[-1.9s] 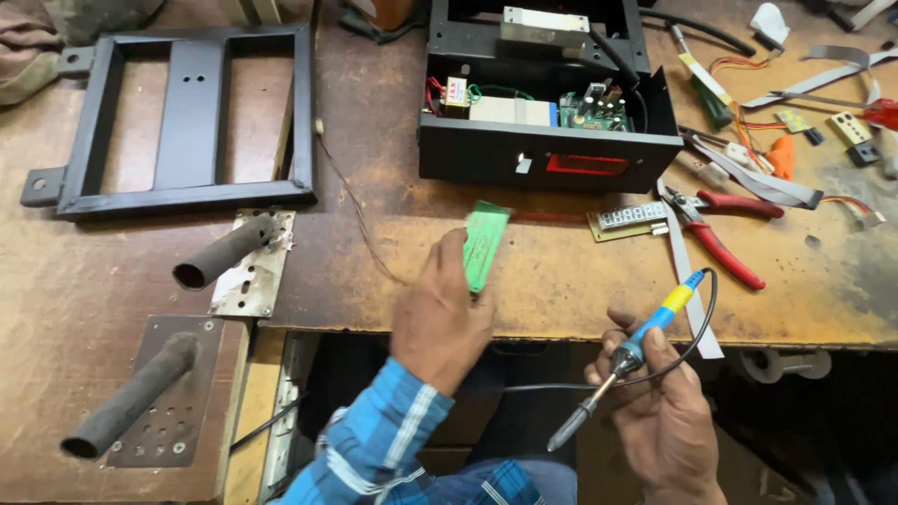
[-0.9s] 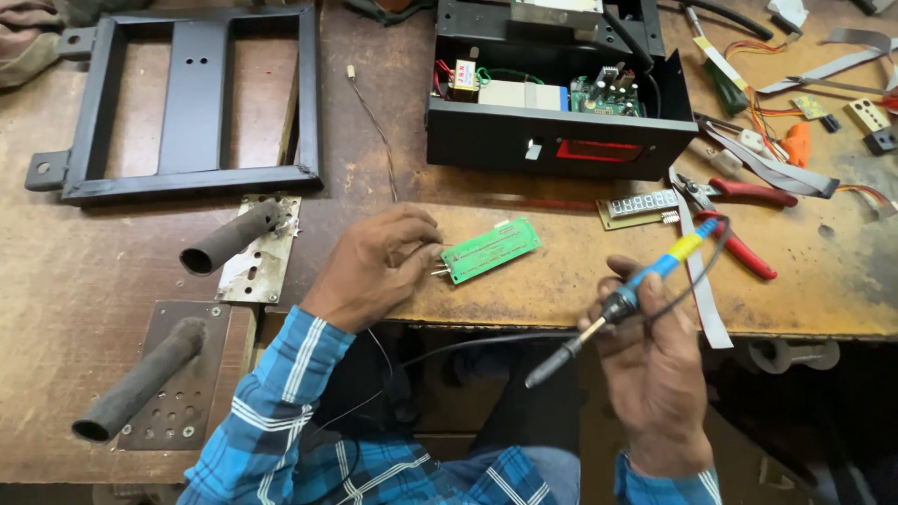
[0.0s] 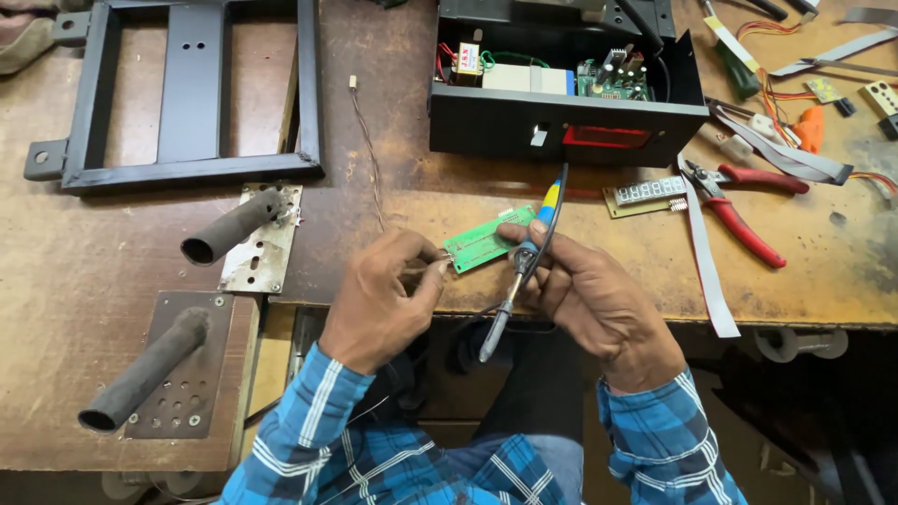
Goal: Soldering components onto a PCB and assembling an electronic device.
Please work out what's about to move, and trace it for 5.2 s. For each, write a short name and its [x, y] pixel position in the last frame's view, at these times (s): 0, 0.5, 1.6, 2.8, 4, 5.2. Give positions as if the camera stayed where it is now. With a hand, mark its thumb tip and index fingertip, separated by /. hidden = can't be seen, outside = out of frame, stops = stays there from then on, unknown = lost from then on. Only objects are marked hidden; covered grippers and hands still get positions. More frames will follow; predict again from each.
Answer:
blue and yellow soldering iron: [533, 241] [534, 239] [625, 197] [568, 185] [565, 146] [636, 179]
right hand: [535, 223]/[503, 233] [537, 221]/[505, 233] [602, 197]/[587, 191] [519, 206]/[527, 185] [513, 174]/[524, 167] [582, 195]/[589, 185]

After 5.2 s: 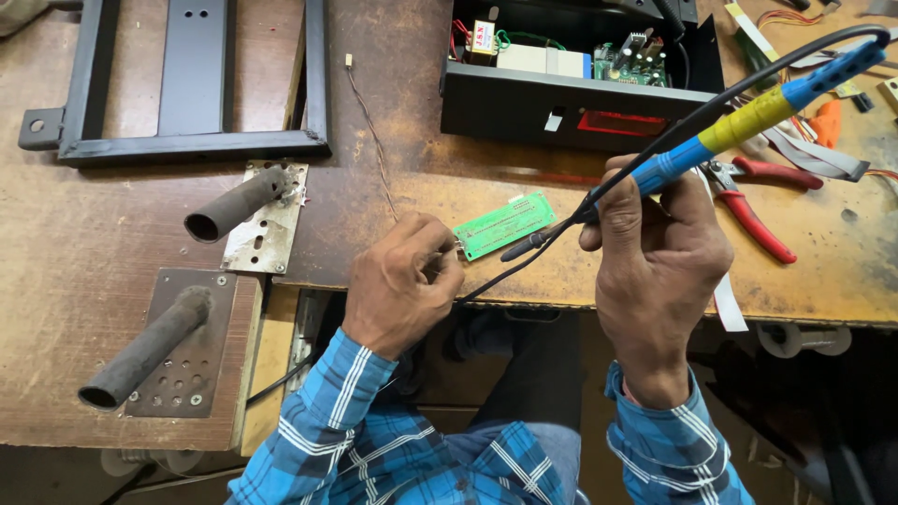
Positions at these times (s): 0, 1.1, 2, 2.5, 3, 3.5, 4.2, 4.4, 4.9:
blue and yellow soldering iron: [666, 166] [667, 163] [662, 158] [590, 151] [571, 146] [556, 136] [643, 132] [670, 158] [669, 174]
right hand: [608, 180]/[615, 170] [608, 177]/[612, 168] [601, 174]/[602, 172] [535, 175]/[547, 158] [518, 175]/[530, 156] [503, 165]/[517, 154] [580, 153]/[582, 143] [610, 172]/[609, 161] [609, 188]/[611, 173]

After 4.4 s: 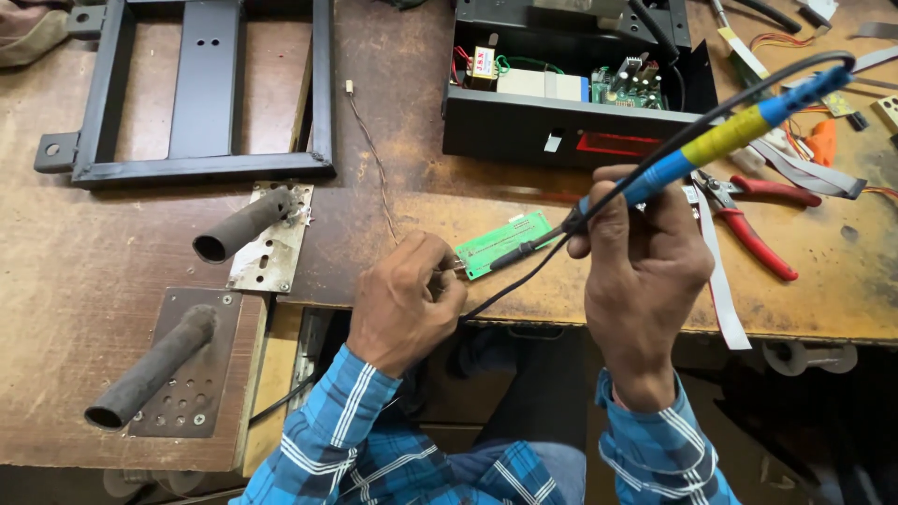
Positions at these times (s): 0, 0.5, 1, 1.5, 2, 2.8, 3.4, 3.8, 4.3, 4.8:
blue and yellow soldering iron: [657, 178] [657, 194] [663, 195] [668, 202] [685, 328] [696, 352] [718, 370] [739, 380] [736, 376] [709, 366]
right hand: [600, 192]/[599, 182] [599, 207]/[602, 192] [603, 209]/[607, 195] [611, 213]/[617, 200] [630, 309]/[665, 260] [654, 341]/[676, 293] [676, 358]/[689, 311] [705, 370]/[707, 324] [700, 364]/[703, 320] [678, 356]/[683, 311]

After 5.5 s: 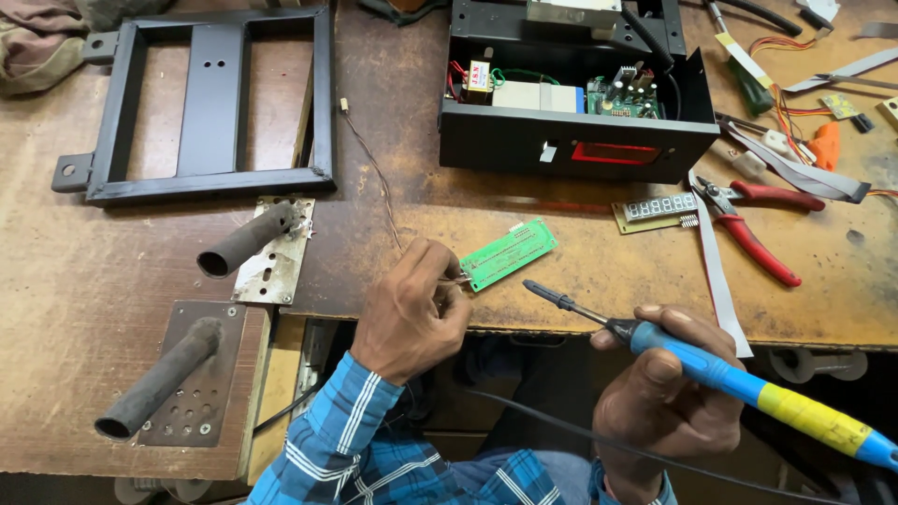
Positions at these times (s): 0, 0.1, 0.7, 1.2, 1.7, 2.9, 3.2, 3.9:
green display circuit board with twisted wire: [508, 254] [509, 254] [508, 254] [513, 253] [514, 258] [511, 262] [510, 263] [467, 306]
blue and yellow soldering iron: [709, 368] [707, 367] [706, 366] [708, 367] [708, 370] [710, 374] [712, 376] [628, 399]
left hand: [447, 287]/[449, 275] [447, 286]/[449, 276] [449, 282]/[448, 267] [459, 284]/[458, 267] [462, 285]/[463, 272] [481, 302]/[463, 285] [476, 299]/[462, 284] [384, 456]/[373, 434]
right hand: [668, 356]/[670, 318] [668, 354]/[670, 317] [665, 355]/[673, 312] [665, 354]/[674, 311] [666, 362]/[672, 317] [668, 363]/[674, 319] [669, 367]/[677, 321] [568, 393]/[593, 337]

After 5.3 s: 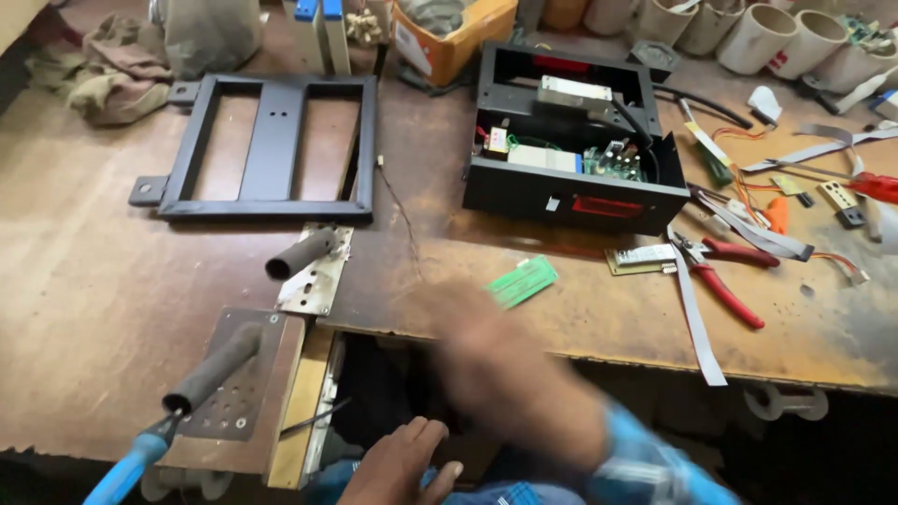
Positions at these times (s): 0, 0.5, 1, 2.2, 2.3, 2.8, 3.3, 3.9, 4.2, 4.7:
green display circuit board with twisted wire: [521, 282] [555, 287] [579, 294] [647, 333] [650, 320] [651, 286] [699, 266] [715, 171] [695, 196] [633, 215]
black metal enclosure with electronics: [572, 143] [572, 143] [572, 143] [572, 143] [572, 143] [572, 143] [572, 143] [575, 130] [557, 184] [550, 196]
left hand: outside/[447, 473] [489, 314]/[480, 265] [507, 312]/[507, 297] [564, 391]/[562, 379] [559, 374]/[558, 359] [583, 346]/[581, 334] [612, 337]/[610, 319] [576, 201]/[562, 180] [552, 264]/[542, 242] [566, 243]/[554, 205]
right hand: [449, 345]/[414, 295] [543, 313]/[537, 266] [567, 309]/[569, 276] [598, 330]/[598, 313] [593, 316]/[594, 304] [617, 292]/[594, 224] [657, 261]/[621, 223] [701, 179]/[657, 149] [669, 211]/[638, 199] [610, 238]/[584, 227]

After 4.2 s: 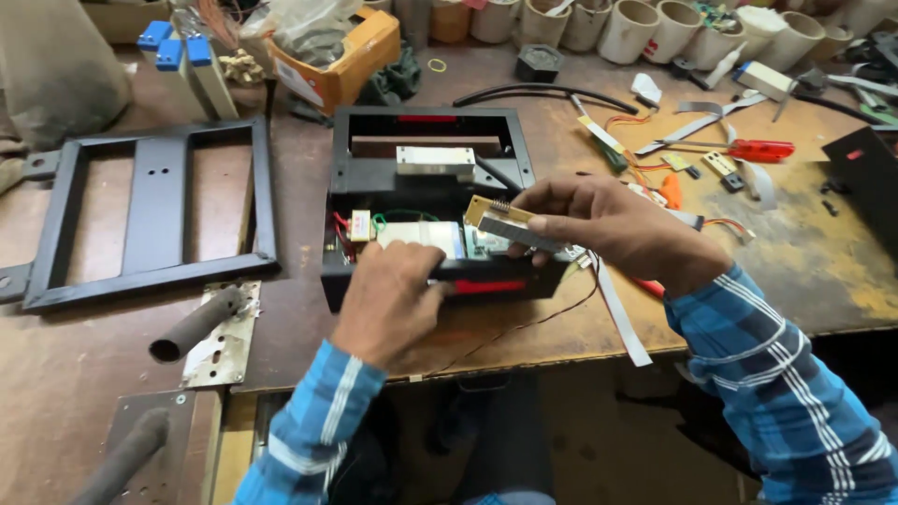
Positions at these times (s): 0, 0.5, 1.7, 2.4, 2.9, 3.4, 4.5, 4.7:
green display circuit board with twisted wire: [516, 226] [475, 257] [460, 256] [409, 421] [415, 410] [388, 322] [458, 379] [462, 382]
black metal enclosure with electronics: [438, 210] [423, 229] stops
grey ribbon cable with black connector: [606, 288] [606, 288] [606, 288] [574, 250] [602, 143] [582, 24] [500, 207] [499, 196]
left hand: [448, 290]/[435, 270] [446, 272]/[430, 235] [451, 249]/[446, 240] [416, 374]/[421, 347] [444, 368]/[443, 337] [442, 280]/[430, 256] [494, 319]/[510, 305] [498, 320]/[509, 314]
right hand: [535, 225]/[510, 215] [491, 258]/[470, 249] [497, 256]/[480, 229] [642, 207]/[642, 181] [735, 37]/[734, 44] outside/[727, 15] [556, 233]/[569, 195] [494, 319]/[481, 282]

